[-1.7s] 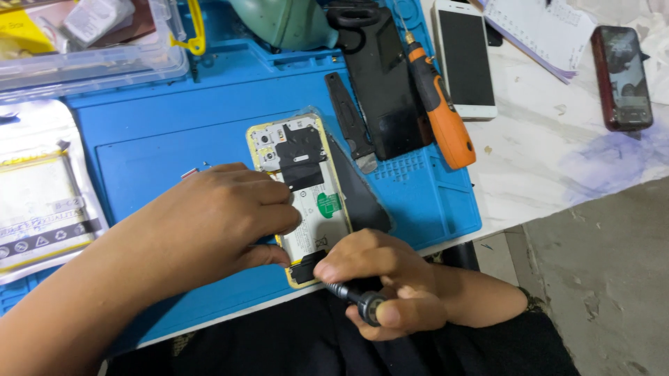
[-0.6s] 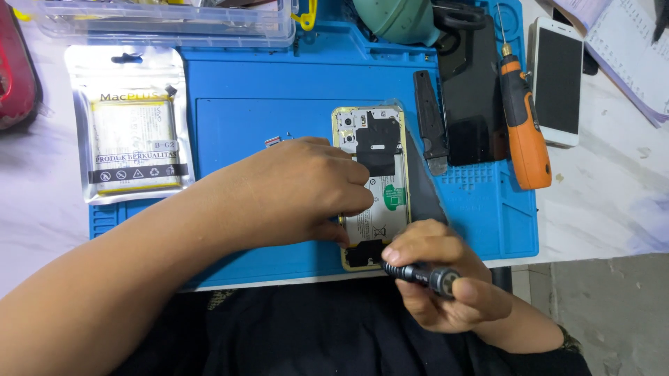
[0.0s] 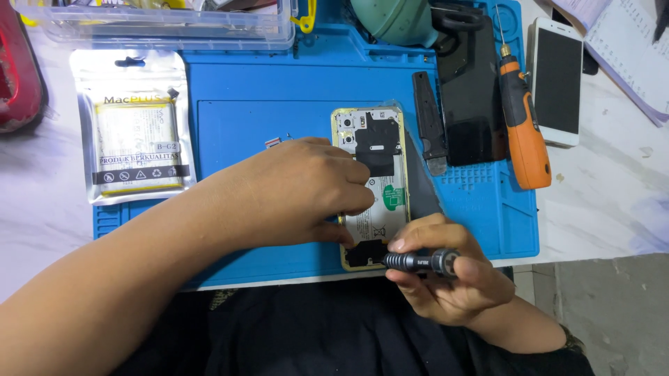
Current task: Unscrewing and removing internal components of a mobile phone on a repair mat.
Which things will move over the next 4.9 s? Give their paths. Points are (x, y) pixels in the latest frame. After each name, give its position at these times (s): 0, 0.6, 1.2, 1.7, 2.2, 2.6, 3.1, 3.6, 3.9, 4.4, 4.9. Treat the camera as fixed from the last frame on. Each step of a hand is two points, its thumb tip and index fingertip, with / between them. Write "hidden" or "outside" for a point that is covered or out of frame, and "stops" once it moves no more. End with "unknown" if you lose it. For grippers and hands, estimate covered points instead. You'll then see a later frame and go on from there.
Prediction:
black and silver precision screwdriver: (414, 262) (473, 288) (478, 195) (434, 201) (434, 201) (434, 201) (434, 201) hidden hidden hidden (476, 244)
left hand: (348, 249)/(339, 216) (375, 268)/(362, 256) (396, 267)/(361, 273) (400, 277)/(360, 280) (414, 262)/(394, 255) (442, 245)/(450, 207) (449, 232)/(436, 210) (450, 208)/(427, 205) (432, 198)/(434, 196) (419, 192)/(475, 171) (463, 259)/(448, 245)
right hand: (395, 271)/(464, 267) (440, 288)/(530, 301) (459, 210)/(514, 166) (461, 188)/(488, 143) outside outside outside outside outside outside outside

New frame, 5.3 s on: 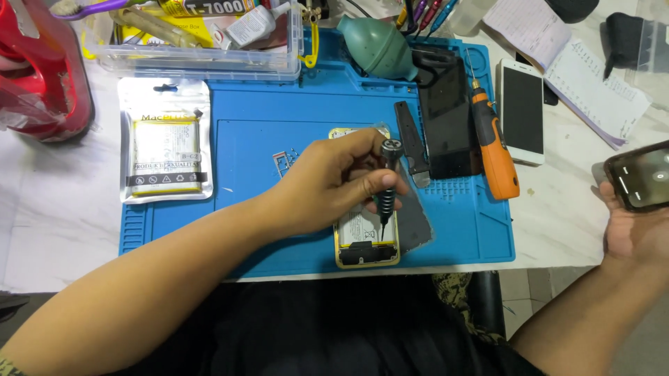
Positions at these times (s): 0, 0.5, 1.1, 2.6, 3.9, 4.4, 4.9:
black and silver precision screwdriver: (387, 188) (401, 206) (400, 208) (411, 253) (409, 231) (408, 234) (408, 237)
smartphone in dark red case: (645, 176) outside outside outside outside outside outside
opened phone with yellow frame: (364, 197) (364, 197) (364, 197) (371, 197) (366, 173) stops
dark grey phone back cover: (410, 207) (410, 207) (410, 207) (416, 199) (410, 177) stops
left hand: (396, 179)/(386, 179) (410, 205)/(396, 203) (412, 202)/(396, 201) (392, 271)/(396, 247) (406, 237)/(396, 228) (398, 230)/(391, 231) (397, 226)/(387, 231)
right hand: outside/(655, 161) (651, 184)/outside outside outside outside outside outside

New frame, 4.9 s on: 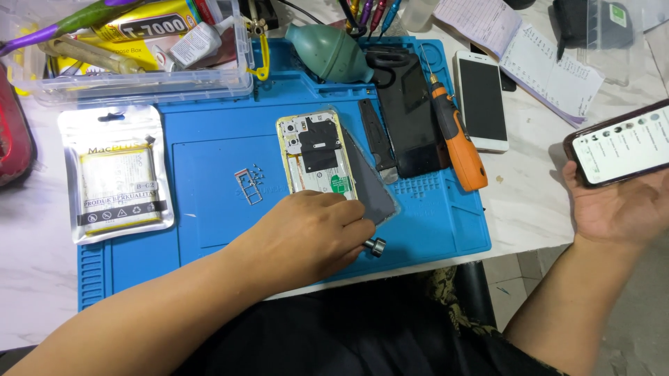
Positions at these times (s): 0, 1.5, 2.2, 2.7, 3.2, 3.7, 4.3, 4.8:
black and silver precision screwdriver: (367, 244) (366, 249) (367, 249) (374, 240) (381, 244) stops
smartphone in dark red case: (628, 145) (624, 129) (631, 142) (628, 132) stops
left hand: (359, 232)/(349, 239) (359, 241)/(351, 242) (359, 240)/(351, 243) (369, 229)/(374, 229) (372, 232)/(366, 236) stops
right hand: (667, 163)/(642, 125) (580, 172)/outside outside/(645, 116) outside/(657, 110) (656, 156)/(653, 122) (658, 156)/(645, 121) (592, 161)/(668, 127) (572, 160)/outside

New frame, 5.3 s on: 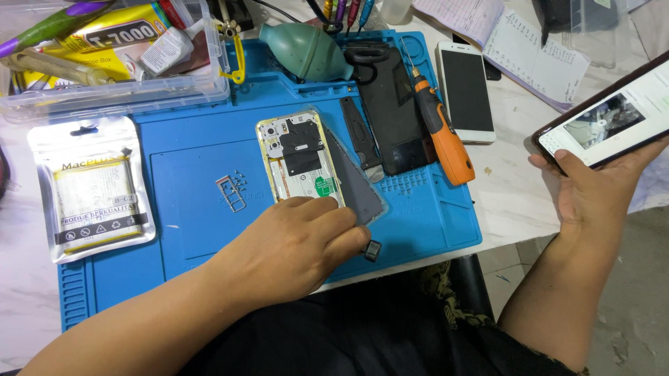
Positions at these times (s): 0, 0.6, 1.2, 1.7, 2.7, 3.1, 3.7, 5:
right hand: (557, 149)/(664, 118) (571, 151)/(667, 117) (597, 157)/(666, 109) (587, 152)/outside (573, 161)/outside (577, 158)/(668, 115) (583, 157)/(661, 113) (621, 149)/(666, 114)

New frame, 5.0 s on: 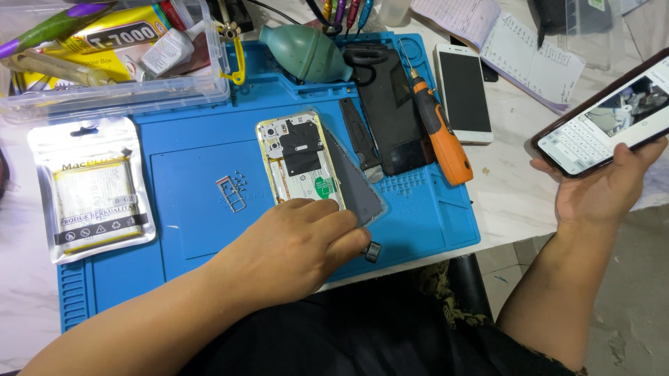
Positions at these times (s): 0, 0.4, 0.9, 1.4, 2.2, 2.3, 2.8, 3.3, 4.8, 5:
smartphone in dark red case: (608, 115) (612, 125) (614, 119) (614, 119) (617, 126) (617, 126) (603, 117) stops
right hand: (616, 149)/(660, 115) (643, 140)/(628, 116) (614, 144)/(634, 113) (607, 149)/(637, 113) (658, 157)/(629, 103) (660, 160)/(638, 101) (639, 152)/(605, 100) stops

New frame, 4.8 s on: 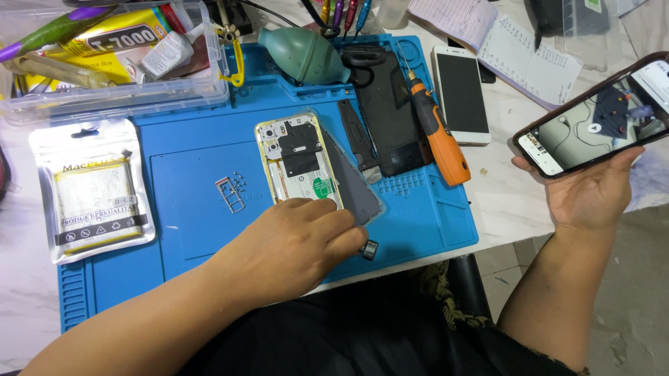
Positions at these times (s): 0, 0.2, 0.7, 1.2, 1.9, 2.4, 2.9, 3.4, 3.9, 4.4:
smartphone in dark red case: (597, 115) (597, 116) (600, 126) (599, 119) (611, 121) (610, 120) (610, 121) (610, 120) (610, 119) (613, 125)
right hand: (636, 150)/(595, 99) (634, 148)/(597, 100) (600, 140)/(634, 118) (647, 148)/(603, 101) (665, 150)/(633, 109) (663, 147)/(626, 104) (662, 147)/(627, 104) (662, 148)/(628, 105) (643, 142)/(626, 110) (643, 139)/(633, 117)

